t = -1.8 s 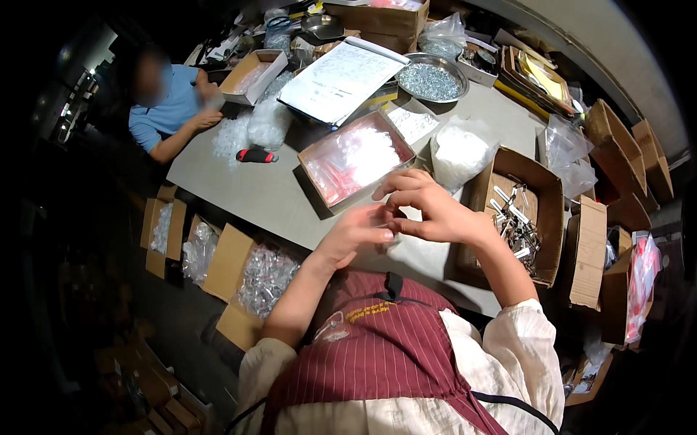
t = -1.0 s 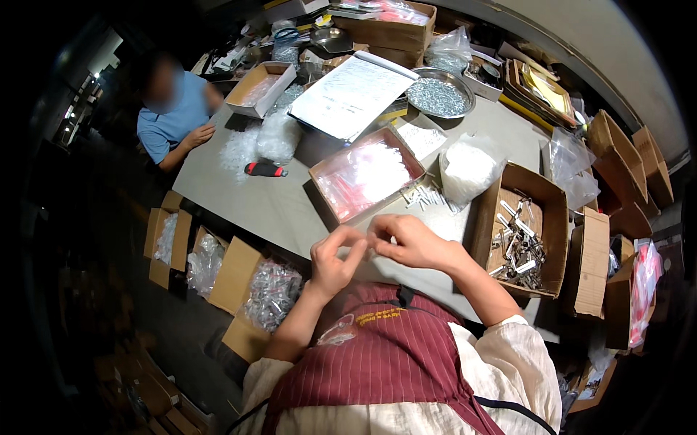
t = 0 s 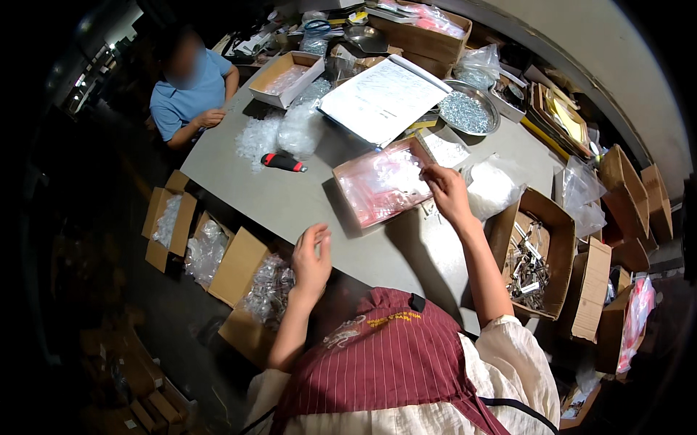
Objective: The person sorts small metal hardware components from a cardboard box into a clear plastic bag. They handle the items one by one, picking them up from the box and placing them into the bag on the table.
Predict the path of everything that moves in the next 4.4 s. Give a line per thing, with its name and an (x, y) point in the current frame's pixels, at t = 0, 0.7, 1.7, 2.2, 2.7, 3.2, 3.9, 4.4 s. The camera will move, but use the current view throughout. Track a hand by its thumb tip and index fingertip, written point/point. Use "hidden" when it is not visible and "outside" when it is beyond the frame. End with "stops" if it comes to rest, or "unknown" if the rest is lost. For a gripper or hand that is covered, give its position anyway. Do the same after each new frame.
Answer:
small clear zip bag: (319, 244) (399, 245) (419, 250) (425, 254) (421, 272) (415, 266) (401, 272) (397, 270)
small white plastic wall plugs: hidden (447, 211) (445, 237) (439, 252) hidden hidden hidden hidden
left hand: (327, 237)/(322, 227) (391, 246)/(396, 239) (416, 255)/(409, 249) (420, 258)/(424, 245) (422, 263)/(432, 243) (422, 274)/(420, 262) (413, 276)/(410, 265) (408, 274)/(405, 265)
right hand: (429, 182)/(425, 173) (449, 217)/(455, 211) (448, 246)/(448, 235) (449, 260)/(441, 241) (441, 297)/(425, 273) (540, 223)/(540, 215) (544, 222)/(549, 219) (540, 226)/(540, 222)

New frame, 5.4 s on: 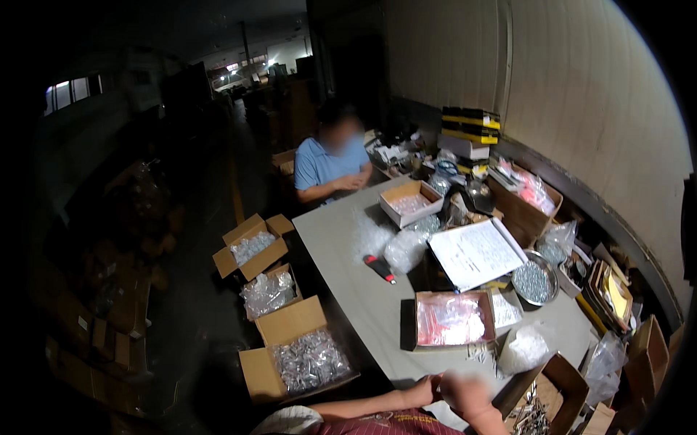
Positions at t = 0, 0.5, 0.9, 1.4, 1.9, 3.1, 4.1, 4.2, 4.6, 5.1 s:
small clear zip bag: hidden hidden hidden hidden (460, 388) (459, 379) (457, 373) (455, 374) (442, 374) (436, 362)
flat metal hook bracket: hidden hidden hidden hidden (476, 380) (483, 376) (471, 371) (465, 372) (446, 375) (436, 367)
left hand: (450, 396)/(455, 381) (459, 392)/(462, 376) (455, 393)/(462, 375) (457, 392)/(469, 370) (460, 402)/(466, 387) (466, 392)/(477, 394) (454, 375)/(468, 370) (452, 377)/(465, 371) (444, 386)/(456, 376) (431, 354)/(435, 350)
right hand: (444, 389)/(447, 387) (452, 397)/(451, 380) (467, 371)/(471, 363) (469, 382)/(473, 381) (482, 377)/(488, 382) (489, 391)/(495, 389) (471, 369)/(479, 372) (466, 366)/(472, 369) (450, 380)/(453, 370) (447, 365)/(455, 364)

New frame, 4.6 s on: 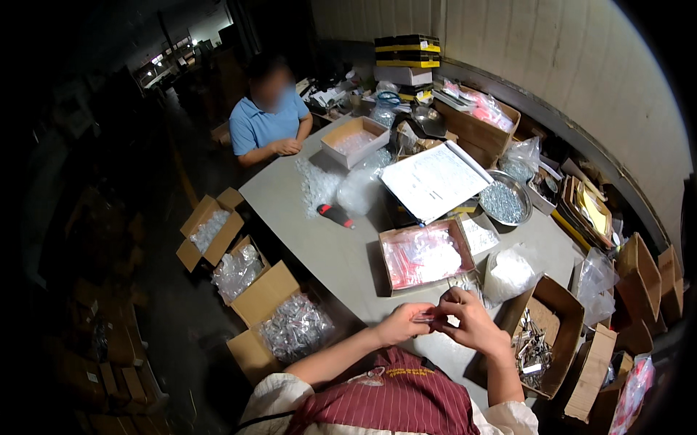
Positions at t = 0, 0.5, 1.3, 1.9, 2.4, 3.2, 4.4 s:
small clear zip bag: (427, 319) (417, 308) (410, 324) (401, 321) (368, 309) (279, 303) hidden
flat metal hook bracket: (431, 319) (418, 312) (409, 319) (403, 324) hidden hidden hidden
left hand: (432, 330)/(442, 316) (409, 299)/(412, 293) (411, 316)/(408, 313) (392, 308)/(392, 310) (364, 295)/(371, 315) (269, 299)/(279, 307) (268, 408)/(289, 407)
right hand: (436, 324)/(437, 313) (429, 309)/(437, 307) (418, 320)/(420, 316) (417, 329)/(420, 327) (400, 323)/(400, 321) (408, 327)/(407, 324) (441, 273)/(440, 270)

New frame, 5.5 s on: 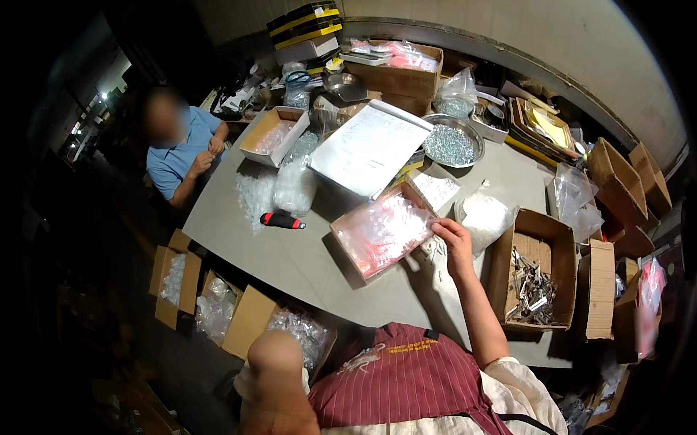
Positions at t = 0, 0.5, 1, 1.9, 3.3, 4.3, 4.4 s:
small clear zip bag: (426, 225) (436, 250) (434, 252) (446, 255) (415, 283) (400, 295) (400, 295)
left hand: outside outside outside outside/(377, 433) (403, 287)/(405, 283) (394, 282)/(390, 281) (393, 282)/(388, 281)
right hand: (435, 227)/(431, 223) (448, 251)/(443, 251) (447, 256)/(443, 256) (454, 258)/(450, 259) (420, 285)/(414, 275) (409, 298)/(405, 293) (409, 299)/(405, 293)

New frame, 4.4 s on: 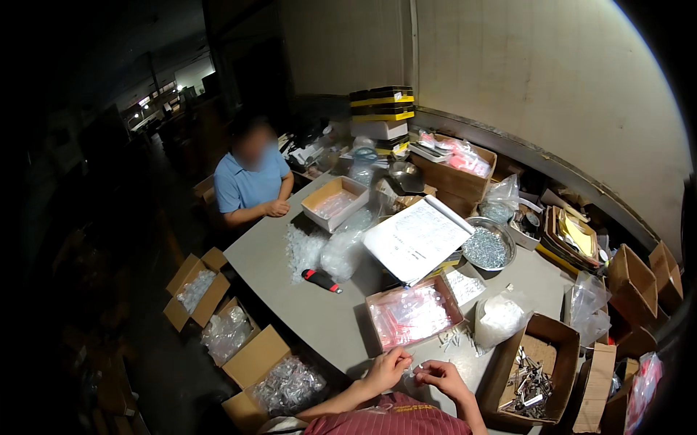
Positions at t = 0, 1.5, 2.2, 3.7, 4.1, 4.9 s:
small clear zip bag: (412, 371) (406, 359) (405, 379) (406, 376) (409, 370) (431, 377)
left hand: (410, 358)/(405, 356) (406, 370)/(403, 355) (404, 387)/(404, 360) (411, 378)/(407, 371) (414, 374)/(412, 367) (432, 383)/(435, 372)
right hand: (419, 376)/(416, 371) (422, 371)/(416, 358) (423, 401)/(406, 382) (455, 369)/(461, 358) (455, 352)/(464, 342) (435, 386)/(435, 373)

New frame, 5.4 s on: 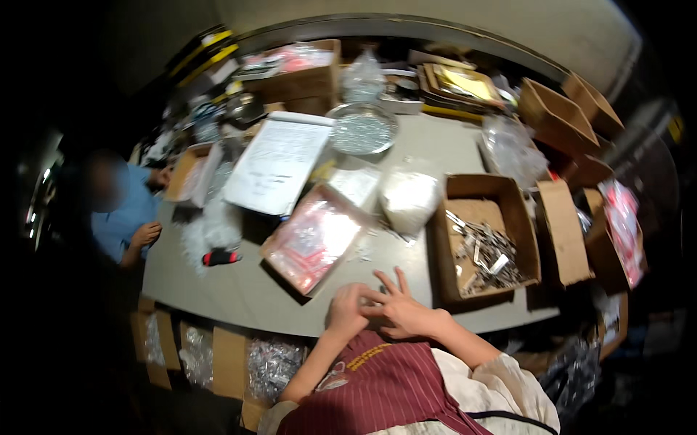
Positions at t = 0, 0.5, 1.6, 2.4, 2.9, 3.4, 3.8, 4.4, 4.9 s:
small clear zip bag: (367, 304) (356, 297) (358, 297) (359, 299) (358, 300) (360, 300) (381, 279) (370, 291) (366, 296)
flat metal hook bracket: hidden hidden hidden hidden hidden (476, 225) (380, 268) (372, 279) (364, 293)
left hand: (372, 304)/(368, 293) (367, 300)/(359, 295) (369, 301)/(361, 296) (369, 302)/(362, 298) (370, 302)/(362, 298) (371, 301)/(364, 298) (383, 285)/(385, 271) (383, 296)/(378, 287) (379, 294)/(372, 284)
right hand: (381, 328)/(363, 314) (473, 228)/(471, 222) (498, 205)/(494, 208) (486, 240)/(488, 239) (484, 246)/(485, 243) (479, 236)/(481, 235) (399, 299)/(389, 283) (376, 275)/(379, 267) (367, 300)/(364, 292)

